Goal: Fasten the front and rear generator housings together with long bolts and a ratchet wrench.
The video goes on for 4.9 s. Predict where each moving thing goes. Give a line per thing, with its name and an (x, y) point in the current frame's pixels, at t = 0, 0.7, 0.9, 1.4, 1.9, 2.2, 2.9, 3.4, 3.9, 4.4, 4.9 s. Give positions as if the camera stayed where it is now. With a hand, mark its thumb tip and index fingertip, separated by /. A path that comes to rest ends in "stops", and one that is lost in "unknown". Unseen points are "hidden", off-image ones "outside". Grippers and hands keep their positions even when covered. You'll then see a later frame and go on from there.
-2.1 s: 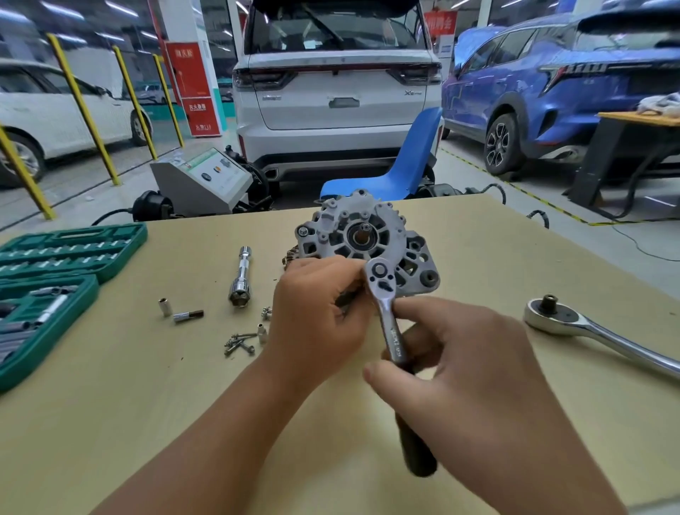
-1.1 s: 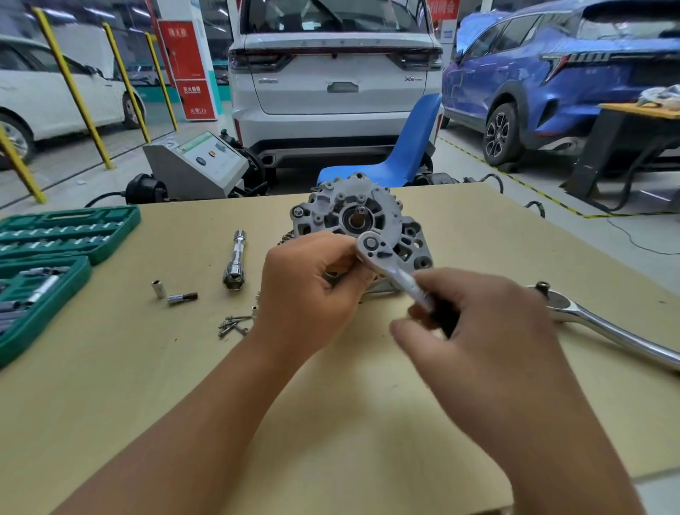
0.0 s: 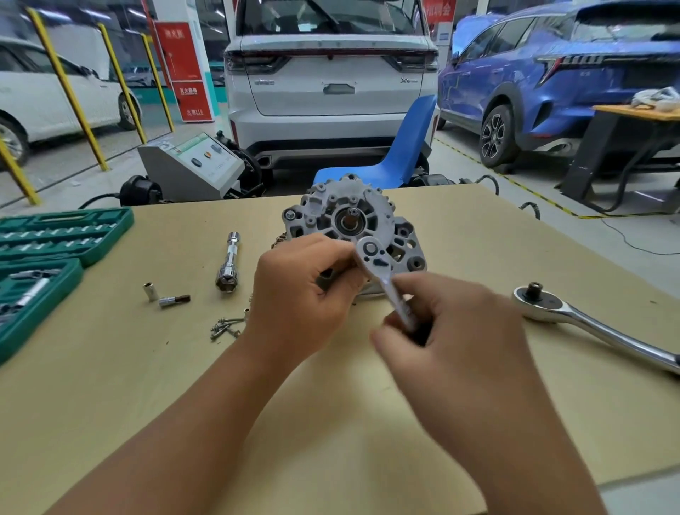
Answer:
small ratchet wrench with black grip and socket extension: (405, 314) (423, 298) (409, 314) (420, 300) (381, 326) (411, 301) (425, 299) (513, 273) (425, 296) (399, 316) (375, 321)
left hand: (371, 260)/(362, 259) (368, 264)/(362, 264) (360, 270)/(358, 269) (369, 272)/(360, 269) (365, 264)/(362, 267) (370, 264)/(368, 260) (369, 275)/(363, 265) (341, 297)/(334, 269) (346, 278)/(341, 272) (365, 264)/(350, 272) (362, 270)/(360, 268)
right hand: (381, 331)/(390, 310) (399, 312)/(394, 292) (398, 325)/(381, 293) (405, 315)/(393, 276) (363, 344)/(373, 322) (386, 324)/(389, 303) (406, 312)/(402, 281) (492, 288)/(492, 275) (411, 301)/(416, 288) (377, 324)/(374, 308) (350, 324)/(361, 323)

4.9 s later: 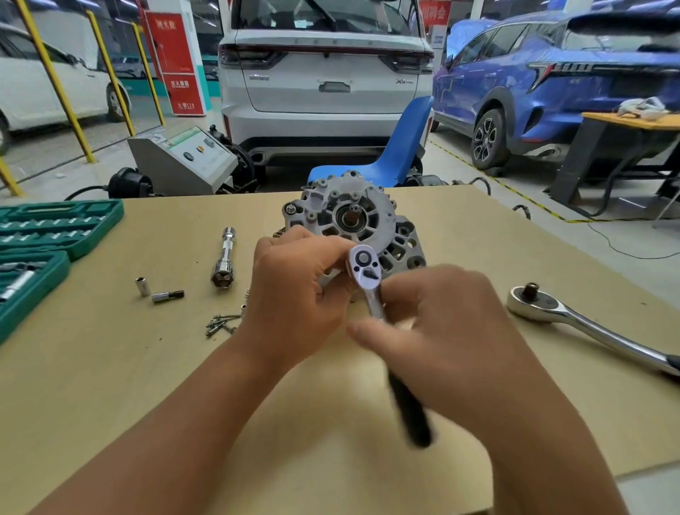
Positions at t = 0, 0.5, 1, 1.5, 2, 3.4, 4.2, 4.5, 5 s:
small ratchet wrench with black grip and socket extension: (379, 319) (429, 256) (379, 321) (426, 280) (410, 299) (426, 288) (398, 308) (424, 290) (361, 333)
left hand: (364, 268)/(362, 265) (370, 261)/(359, 264) (364, 255)/(358, 262) (364, 264)/(360, 265) (366, 265)/(365, 259) (366, 270)/(362, 263) (371, 257)/(365, 265) (376, 266)/(366, 268) (356, 265)/(352, 279)
right hand: (354, 322)/(365, 321) (420, 274)/(399, 243) (364, 345)/(369, 323) (431, 307)/(410, 267) (374, 321)/(382, 294) (418, 301)/(410, 274) (378, 325)/(385, 310) (403, 303)/(398, 281) (340, 350)/(360, 339)

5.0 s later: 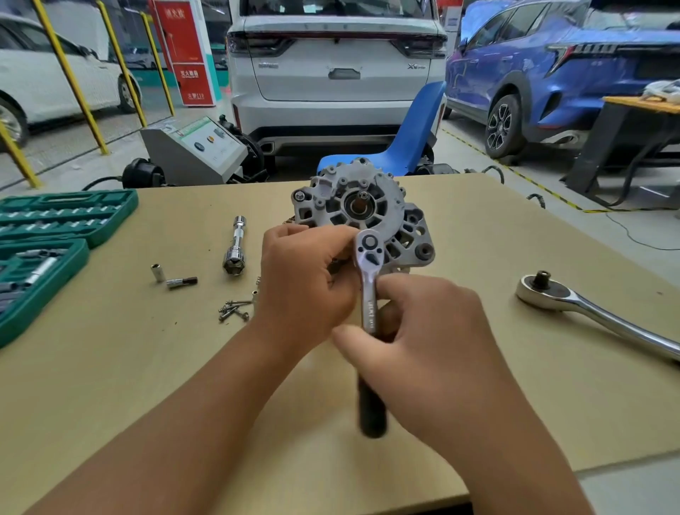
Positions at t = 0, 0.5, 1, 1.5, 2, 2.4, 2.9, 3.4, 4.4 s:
small ratchet wrench with black grip and socket extension: (370, 316) (432, 289) (435, 269) (377, 317) (437, 287) (432, 290) (429, 280) (405, 300) (434, 254)
left hand: (365, 251)/(361, 264) (369, 254)/(358, 262) (376, 247)/(357, 260) (370, 247)/(358, 268) (368, 259)/(361, 265) (369, 261)/(365, 256) (378, 250)/(363, 264) (372, 245)/(354, 274) (371, 246)/(345, 276)
right hand: (349, 332)/(369, 322) (418, 296)/(406, 270) (425, 279)/(424, 269) (362, 341)/(377, 332) (432, 298)/(416, 265) (428, 304)/(407, 268) (410, 295)/(411, 278) (394, 307)/(399, 304) (440, 270)/(421, 250)

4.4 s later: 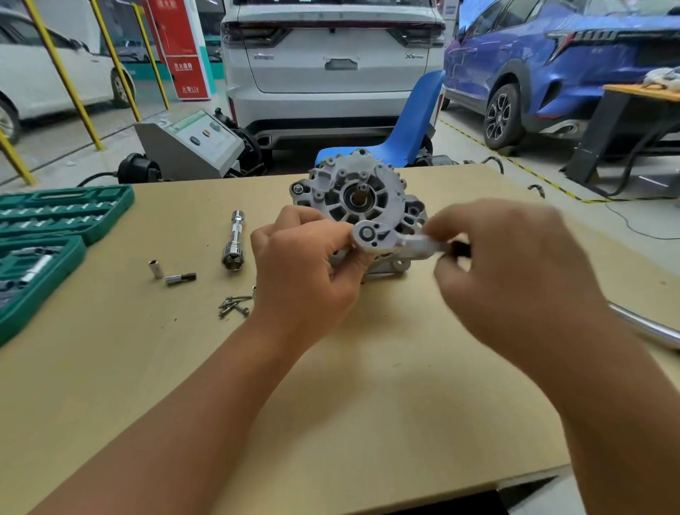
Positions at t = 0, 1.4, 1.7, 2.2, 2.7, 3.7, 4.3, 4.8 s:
small ratchet wrench with black grip and socket extension: (438, 246) (437, 244) (431, 269) (435, 254) (533, 251) (443, 306) (450, 307) (456, 308)
left hand: (373, 239)/(347, 270) (373, 239)/(352, 261) (367, 246)/(352, 259) (376, 241)/(363, 250) (364, 266)/(352, 254) (258, 294)/(253, 287) (274, 270)/(278, 270) (272, 274)/(271, 265)
right hand: (444, 263)/(424, 243) (447, 270)/(435, 233) (439, 290)/(421, 260) (439, 278)/(429, 254) (482, 275)/(492, 270) (411, 312)/(416, 308) (423, 318)/(422, 304) (424, 316)/(424, 307)

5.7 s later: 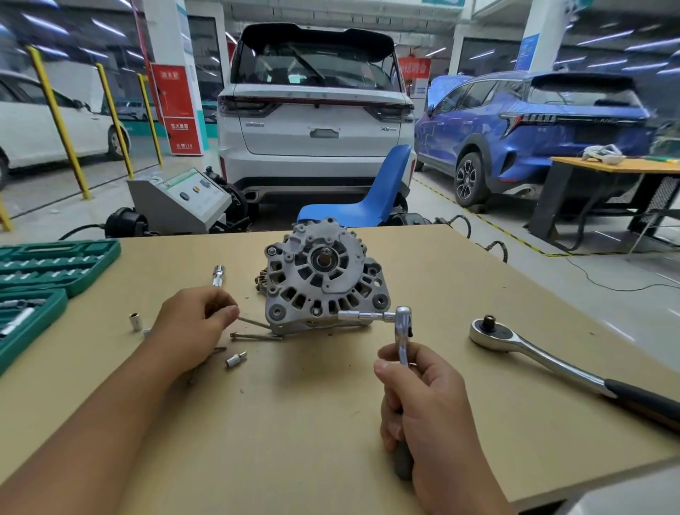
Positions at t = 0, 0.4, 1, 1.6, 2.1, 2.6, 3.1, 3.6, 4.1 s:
small ratchet wrench with black grip and socket extension: (404, 361) (446, 381) (418, 295) (360, 298) (320, 299) (320, 300) (318, 311) (328, 303) (344, 307)
long steel bolt: (246, 321) (227, 287) (235, 292) hidden hidden hidden hidden hidden hidden
left hand: (234, 308)/(237, 314) (213, 266)/(218, 277) (216, 250)/(232, 269) (285, 284)/(274, 275) (304, 302)/(277, 267) (292, 297)/(265, 248) (307, 308)/(278, 240) (292, 288)/(273, 245) (299, 295)/(274, 253)
right hand: (375, 364)/(376, 362) (445, 339)/(438, 376) (409, 250)/(399, 274) (329, 296)/(356, 310) (311, 309)/(341, 298) (300, 304)/(333, 316) (313, 306)/(333, 311) (310, 302)/(339, 303) (322, 306)/(353, 310)

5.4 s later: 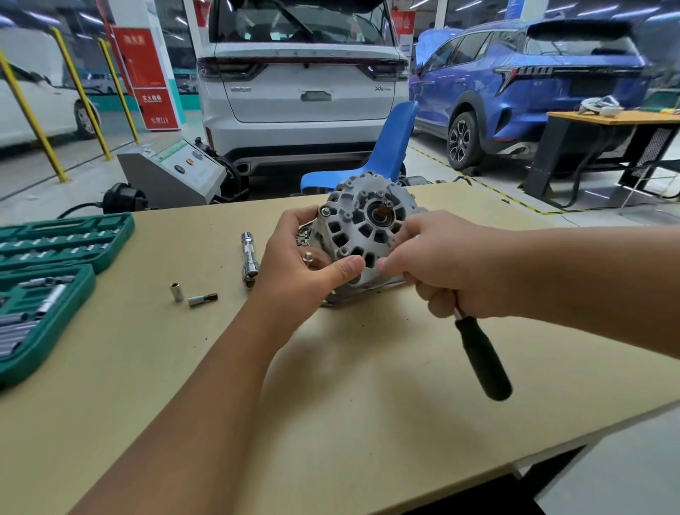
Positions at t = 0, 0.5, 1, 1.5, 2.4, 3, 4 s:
small ratchet wrench with black grip and socket extension: (459, 314) (473, 290) (455, 321) (468, 272) (458, 281) (475, 257) (452, 297)
silver generator housing assembly: (370, 226) (371, 224) (381, 220) stops
left hand: (366, 260)/(329, 209) (365, 250)/(335, 204) (403, 254)/(393, 264) (399, 255)/(389, 264) (411, 250)/(394, 264) (410, 255)/(395, 262) (399, 260)/(400, 255)
right hand: (378, 265)/(388, 259) (394, 271)/(392, 239) (417, 294)/(403, 267) (462, 283)/(444, 266) (438, 298)/(440, 288) (483, 278)/(464, 250) (444, 322)/(455, 316)

